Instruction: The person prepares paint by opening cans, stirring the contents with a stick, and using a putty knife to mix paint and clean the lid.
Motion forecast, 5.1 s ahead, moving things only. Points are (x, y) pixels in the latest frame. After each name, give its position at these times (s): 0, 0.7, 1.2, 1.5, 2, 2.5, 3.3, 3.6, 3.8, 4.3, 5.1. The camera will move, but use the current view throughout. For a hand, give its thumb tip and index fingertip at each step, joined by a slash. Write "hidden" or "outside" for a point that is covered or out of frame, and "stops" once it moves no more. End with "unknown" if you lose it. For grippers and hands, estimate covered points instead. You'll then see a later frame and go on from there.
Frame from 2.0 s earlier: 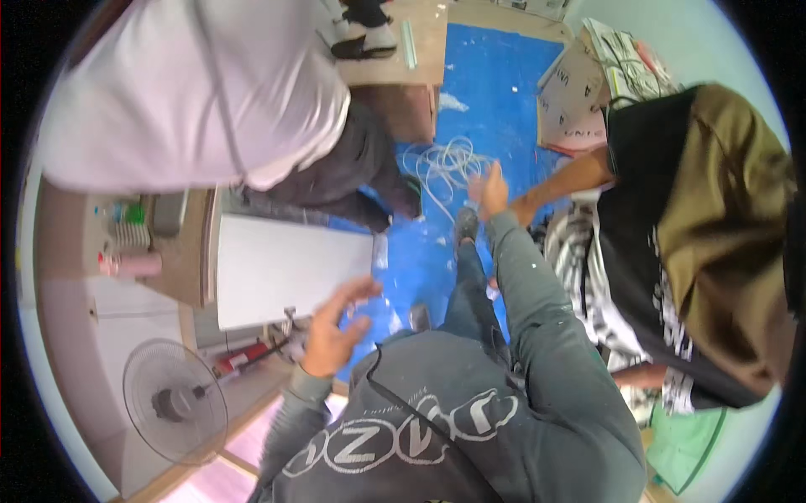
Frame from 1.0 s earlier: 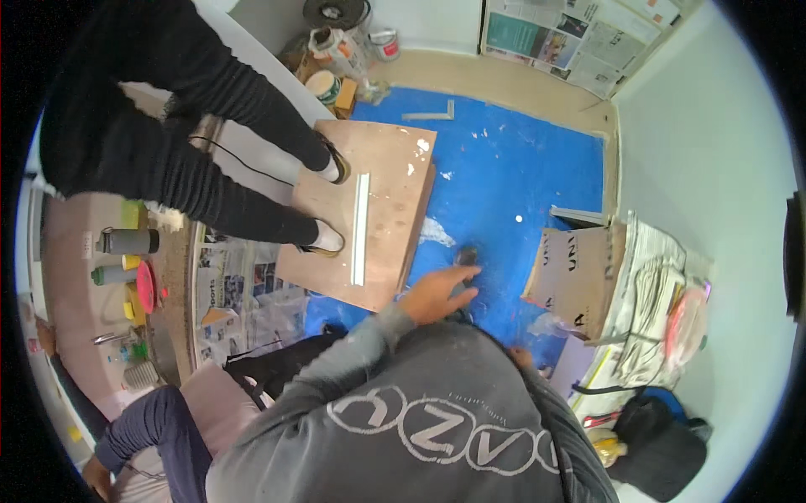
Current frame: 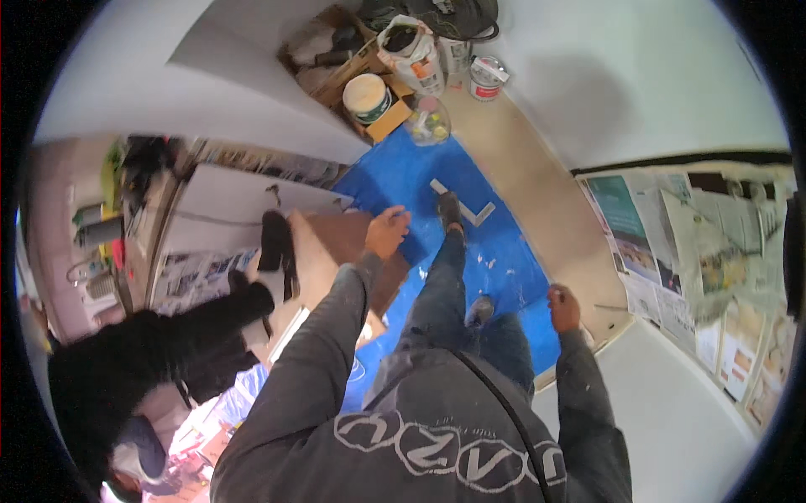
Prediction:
white round plastic lid: (364, 93) (364, 93) (364, 93) (364, 93) (362, 84) (358, 47) (317, 42) (317, 42) (317, 42) hidden hidden
green plastic bucket: (374, 111) (374, 111) (374, 111) (374, 111) (374, 111) (374, 111) (340, 89) (354, 143) (421, 240) (454, 431) (303, 474)
left hand: (406, 214)/(403, 209) (360, 119)/(363, 119) (347, 128)/(349, 134) (349, 130)/(345, 135) (388, 85)/(375, 90) (361, 67)/(356, 68) (337, 113)/(345, 114) (354, 189)/(362, 187) (421, 285)/(424, 277) (465, 457)/(453, 451) (315, 488)/(316, 485)
right hand: (547, 297)/(550, 291) (522, 221)/(528, 208) (520, 211)/(525, 203) (520, 209)/(525, 202) (521, 208)/(526, 202) (522, 207)/(527, 201) (529, 206)/(532, 197) (533, 212)/(535, 210) (507, 169)/(500, 156) (515, 242)/(517, 234) (294, 407)/(295, 401)

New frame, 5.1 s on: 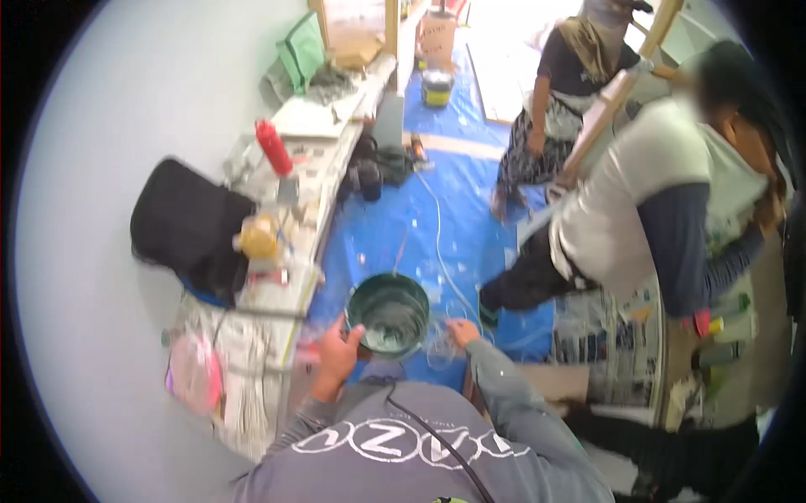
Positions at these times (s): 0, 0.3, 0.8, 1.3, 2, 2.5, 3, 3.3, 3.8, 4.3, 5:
green plastic bucket: (388, 316) (392, 198) (409, 110) (434, 63) (417, 16) (384, 8) (386, 6) (386, 7) (383, 6) (374, 7) (375, 7)
yellow and green paint can with gold rim: hidden hidden hidden hidden hidden hidden hidden hidden hidden (416, 3) (397, 1)
gold metal paint can lid: hidden hidden hidden hidden hidden hidden hidden hidden hidden (414, 1) outside
left hand: (360, 325)/(355, 310) (371, 197)/(362, 191) (400, 104)/(395, 105) (427, 56)/(425, 59) (415, 12)/(415, 14) (383, 3)/(383, 6) outside/(376, 1) outside/(376, 0) (383, 2)/(376, 4) (375, 4)/(370, 7) (391, 31)/(387, 33)
right hand: (445, 323)/(447, 324) (453, 276)/(458, 282) (450, 155)/(456, 163) (484, 120)/(485, 125) (496, 80)/(497, 83) (453, 47)/(454, 49) (396, 57)/(395, 59) (390, 57)/(389, 60) (402, 41)/(403, 43) (412, 1)/(414, 0) outside

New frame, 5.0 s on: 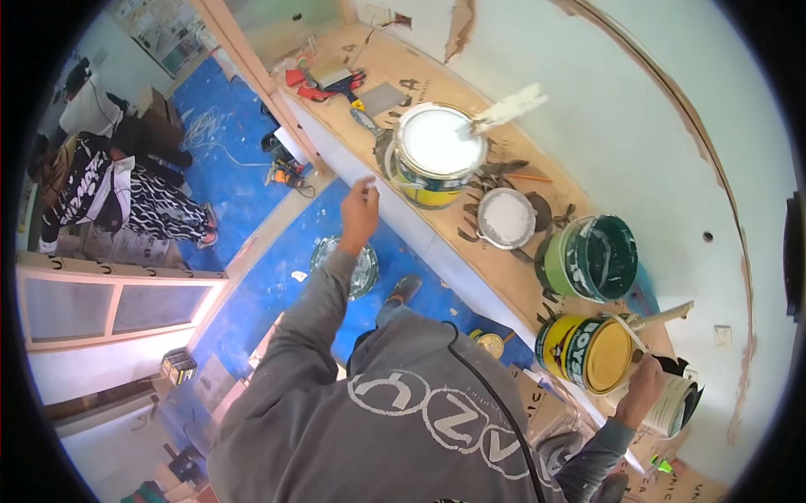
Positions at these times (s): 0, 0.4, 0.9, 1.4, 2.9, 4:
yellow and green paint can with gold rim: (584, 353) (591, 327) (581, 336) (608, 356) (600, 348) (598, 345)
gold metal paint can lid: (608, 356) (599, 333) (593, 334) (615, 350) stops
wide putty knife: (379, 141) (375, 117) (370, 92) (458, 26) (578, 414) (571, 393)
left hand: (374, 189)/(377, 180) (356, 133)/(364, 118) (345, 76)/(351, 68) (400, 103)/(407, 89) (600, 365)/(628, 344) (600, 357)/(624, 342)
right hand: (648, 355)/(639, 367) (644, 351)/(636, 353) (607, 370)/(603, 360) (628, 404)/(630, 388) (604, 388)/(598, 398) (602, 377)/(589, 383)

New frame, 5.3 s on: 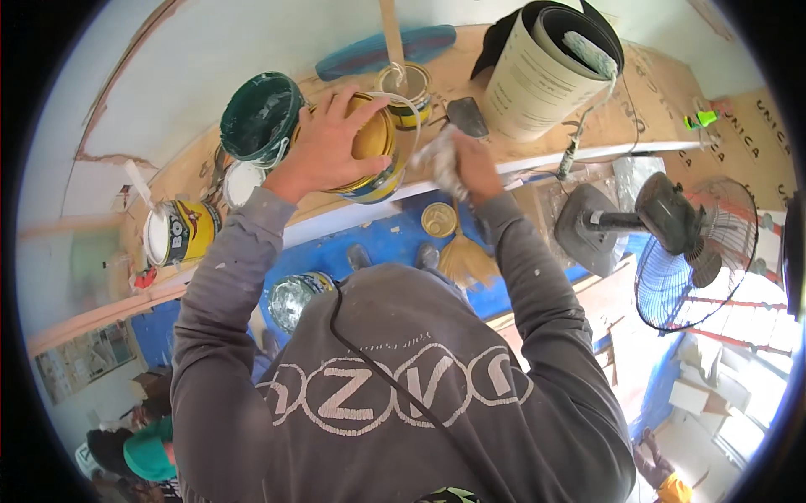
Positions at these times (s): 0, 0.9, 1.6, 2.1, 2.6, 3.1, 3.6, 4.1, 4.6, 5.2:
yellow and green paint can with gold rim: (361, 156) (366, 147) (367, 147) (381, 140) (342, 149) (342, 148) (378, 141) (373, 143) (313, 156) (341, 169)
gold metal paint can lid: (359, 136) (347, 142) (358, 136) (290, 107) (231, 193) (239, 185) stops
left hand: (378, 163)/(385, 102) (410, 112)/(395, 106) (380, 175)/(385, 92) (275, 132)/(283, 64) (201, 214)/(214, 186) (223, 214)/(223, 203) (267, 217)/(271, 202) (294, 221)/(304, 206) (309, 216)/(321, 203) (335, 172)/(371, 184)
right hand: (454, 135)/(446, 145) (418, 149)/(408, 152) (412, 149)/(408, 139) (420, 147)/(414, 138) (400, 89)/(397, 101) (382, 74)/(389, 90) (435, 85)/(429, 98) (434, 95)/(426, 108) (321, 108)/(343, 121) (297, 109)/(313, 137)

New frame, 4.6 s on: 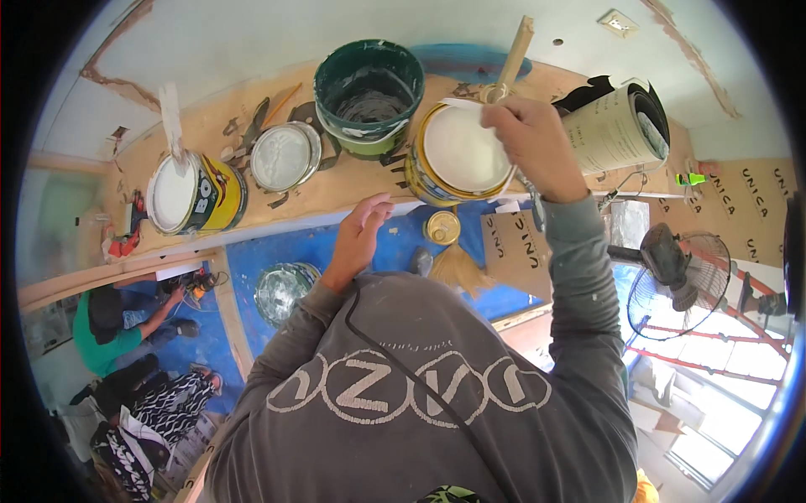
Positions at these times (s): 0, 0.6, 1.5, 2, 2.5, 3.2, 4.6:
yellow and green paint can with gold rim: (458, 155) (487, 179) (449, 105) (434, 95) (429, 95) (417, 95) (450, 175)
left hand: (380, 209)/(388, 197) (420, 170)/(447, 189) (407, 154)/(456, 175) (417, 162)/(478, 184) (428, 159)/(493, 178) (434, 161)/(493, 178) (403, 181)/(414, 167)
right hand: (489, 114)/(492, 132) (537, 124)/(557, 160) outside/(464, 15) outside/(422, 8) outside/(423, 2) outside (554, 141)/(588, 177)

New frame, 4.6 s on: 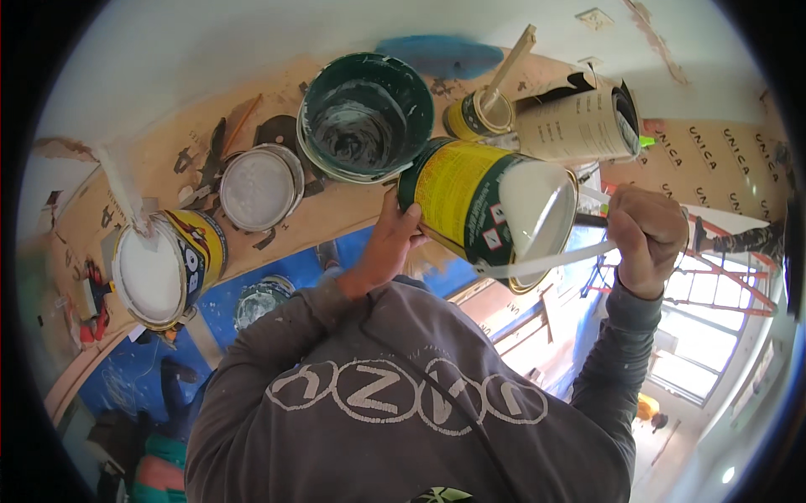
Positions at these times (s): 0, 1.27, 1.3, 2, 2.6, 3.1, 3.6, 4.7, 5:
yellow and green paint can with gold rim: (489, 211) (473, 171) (454, 164) (401, 176) (394, 177) (421, 176) (453, 180) (447, 174) (428, 167)
wide putty knife: hidden (547, 176) (547, 176) (536, 188) (489, 184) (519, 180) (533, 217) (579, 226) (581, 261)
left hand: (415, 205)/(416, 184) (429, 231)/(410, 192) (431, 231)/(411, 192) (357, 189)/(343, 160) (357, 173)/(352, 160) (377, 175)/(378, 159) (401, 182)/(405, 160) (387, 187)/(385, 162) (389, 209)/(382, 184)
right hand: (613, 215)/(628, 237) (438, 274)/(449, 257) (463, 270)/(472, 252) (517, 216)/(516, 198) (476, 203)/(473, 179) (528, 159)/(521, 137) (548, 238)/(543, 247) (580, 245)/(583, 228) (558, 263)/(564, 251)

